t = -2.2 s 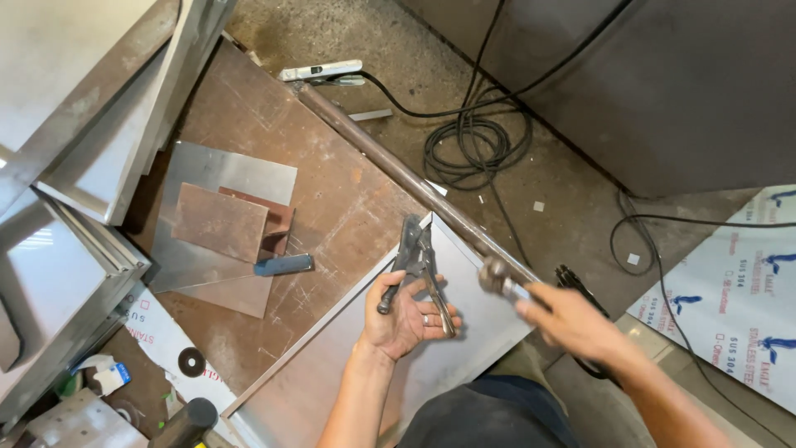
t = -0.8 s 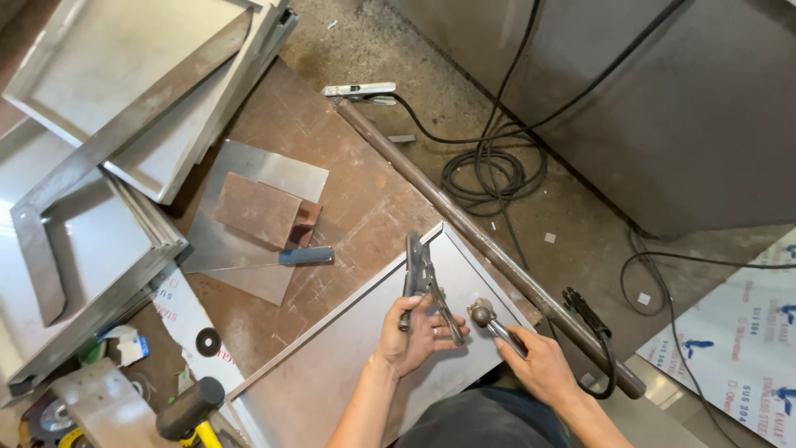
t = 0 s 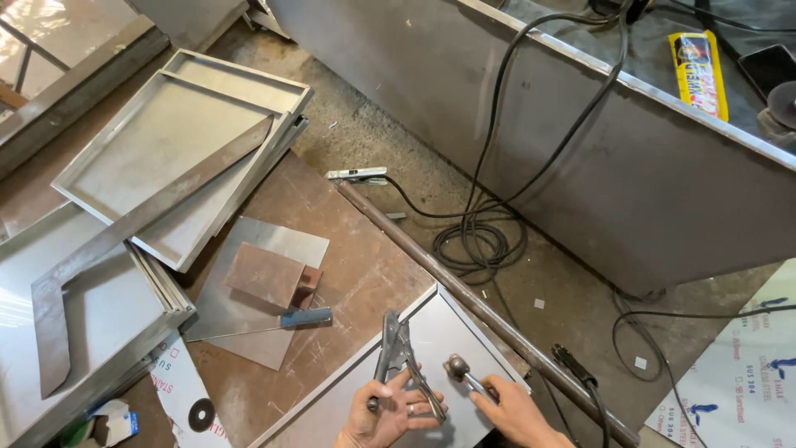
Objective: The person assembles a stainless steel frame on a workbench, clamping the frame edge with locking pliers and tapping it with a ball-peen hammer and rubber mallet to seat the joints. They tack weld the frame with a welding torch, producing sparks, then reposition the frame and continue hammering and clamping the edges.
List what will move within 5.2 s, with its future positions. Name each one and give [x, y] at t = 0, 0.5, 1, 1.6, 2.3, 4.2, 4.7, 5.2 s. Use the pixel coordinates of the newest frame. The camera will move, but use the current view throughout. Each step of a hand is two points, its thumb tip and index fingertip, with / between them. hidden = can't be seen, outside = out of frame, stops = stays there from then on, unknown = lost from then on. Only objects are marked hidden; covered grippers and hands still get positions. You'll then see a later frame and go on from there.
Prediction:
locking pliers: [397, 355] [378, 350] [432, 391] [563, 424] outside outside outside hidden
ball-peen hammer with steel handle: [483, 389] [508, 370] [521, 367] [550, 405] [451, 409] outside outside hidden
left hand: [387, 387]/[425, 365] [400, 403]/[416, 361] outside/[445, 409] outside/[552, 434] outside outside [308, 318]/[318, 329] [295, 301]/[312, 301]
right hand: [474, 398]/[481, 390] [495, 389]/[501, 391] [504, 390]/[502, 386] [582, 436]/outside outside [442, 446]/[452, 441] [465, 416]/[475, 419] [447, 413]/[461, 417]

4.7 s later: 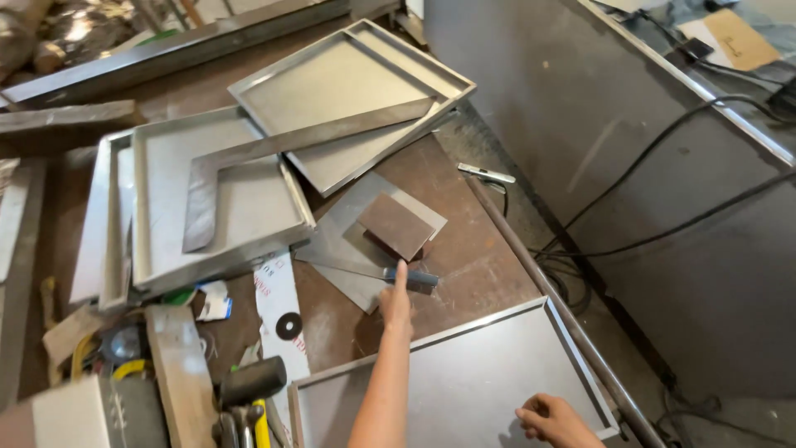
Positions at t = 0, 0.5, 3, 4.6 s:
long stainless steel tray frame: [454, 388] [454, 388] [537, 409] [454, 336]
blue-handled try square: [389, 275] [371, 267] [302, 343] [302, 343]
left hand: [407, 270]/[403, 286] [392, 254]/[403, 261] outside [412, 386]/[400, 385]
right hand: [519, 409]/[525, 416] [500, 402]/[510, 410] [601, 340]/[598, 323] [535, 371]/[541, 369]

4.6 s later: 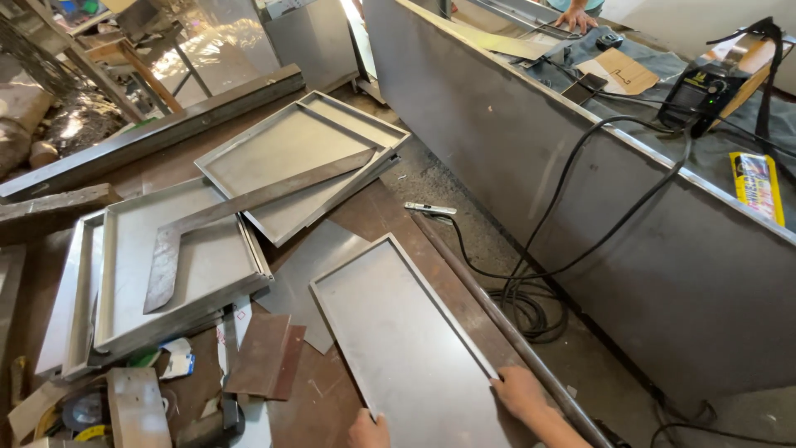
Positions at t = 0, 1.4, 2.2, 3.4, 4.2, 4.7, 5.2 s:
long stainless steel tray frame: [410, 355] [402, 321] [396, 336] stops
right hand: [491, 380]/[499, 379] [489, 367]/[494, 360] [483, 379]/[490, 375] [486, 385]/[492, 382] stops

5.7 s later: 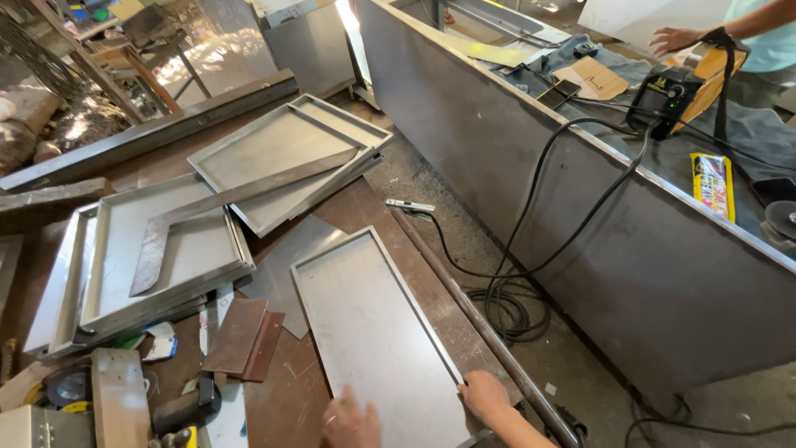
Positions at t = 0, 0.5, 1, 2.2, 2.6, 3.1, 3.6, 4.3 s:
locking pliers: hidden outside outside outside outside outside [298, 411] [427, 390]
long stainless steel tray frame: [379, 342] [377, 352] [372, 321] stops
left hand: [371, 404]/[347, 386] outside/[442, 444] [460, 418]/[443, 404] [491, 402]/[485, 363] [317, 409]/[311, 408] outside [321, 419]/[320, 423] [451, 435]/[457, 391]
right hand: [459, 387]/[468, 387] [455, 385]/[463, 379] [529, 386]/[527, 381] [558, 380]/[579, 391] [594, 377]/[610, 386] [545, 406]/[556, 403] outside/[371, 440] outside/[459, 428]

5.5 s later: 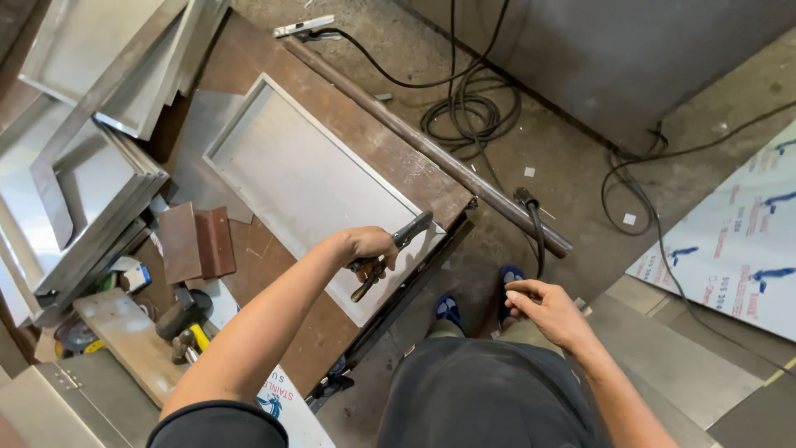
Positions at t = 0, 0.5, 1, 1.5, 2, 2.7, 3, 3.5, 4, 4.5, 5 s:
locking pliers: [396, 244] [407, 242] [408, 237] [411, 241] [414, 237] [420, 236] [420, 236] [418, 236] [414, 235] [415, 236] [411, 243]
black welding electrode holder: [527, 202] [527, 202] [525, 197] [553, 223] [487, 299] [486, 295] [487, 294] [486, 294] [482, 298] [486, 296] [559, 218]
left hand: [393, 265]/[388, 268] [398, 266]/[399, 265] [398, 258]/[408, 245] [402, 260]/[409, 245] [405, 256]/[412, 248] [410, 259]/[417, 250] [409, 257]/[415, 251] [408, 257]/[416, 247] [406, 255]/[411, 251] [404, 259]/[410, 252] [403, 264]/[413, 253]
right hand: [514, 296]/[507, 289] [531, 247]/[527, 241] [518, 185]/[530, 202] [530, 259]/[533, 258] [469, 313]/[474, 305] [469, 313]/[469, 308] [468, 310]/[470, 307] [467, 312]/[468, 310] [461, 317]/[462, 314] [466, 312]/[467, 306] [525, 236]/[523, 248]

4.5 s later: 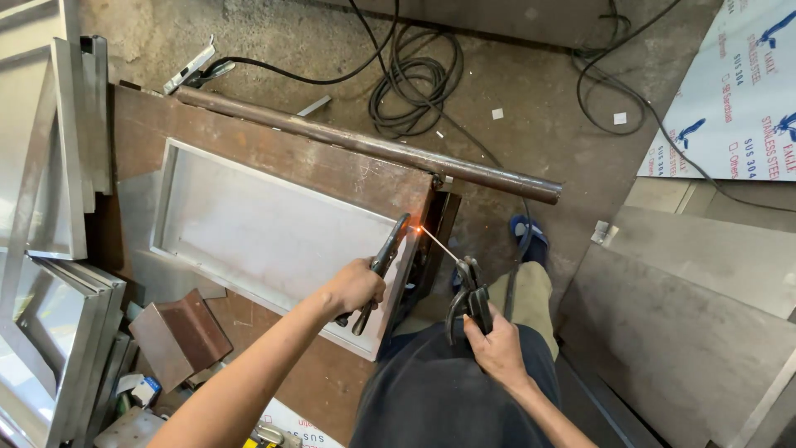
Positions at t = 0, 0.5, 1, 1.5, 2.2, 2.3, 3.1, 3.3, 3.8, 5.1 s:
locking pliers: [383, 259] [384, 267] [330, 323] [294, 399] stops
ball-peen hammer with steel handle: [210, 435] [210, 435] [210, 435] [210, 435] outside [247, 415] [413, 290] [400, 282] [442, 264] [425, 341]
long stainless steel tray frame: [284, 243] [284, 243] [284, 243] [284, 243] [284, 243] [284, 243] [261, 242] [260, 244] [274, 251] [278, 267]
black welding electrode holder: [476, 299] [510, 197] [493, 162] [436, 222] stops
left hand: [380, 289]/[387, 276] [381, 294]/[391, 275] [357, 351]/[322, 321] [280, 418]/[249, 431] [261, 435]/[264, 437] [296, 399]/[289, 393] [394, 267]/[379, 279] [395, 268]/[381, 280] [401, 290]/[385, 296] [399, 309]/[386, 318]
right hand: [466, 317]/[468, 308] [495, 215]/[499, 228] [497, 136]/[496, 138] [507, 157]/[525, 140] [271, 437]/[285, 405] [279, 406]/[298, 380] [418, 278]/[444, 279] [409, 270]/[429, 269] [439, 259]/[441, 246] [422, 309]/[432, 316]

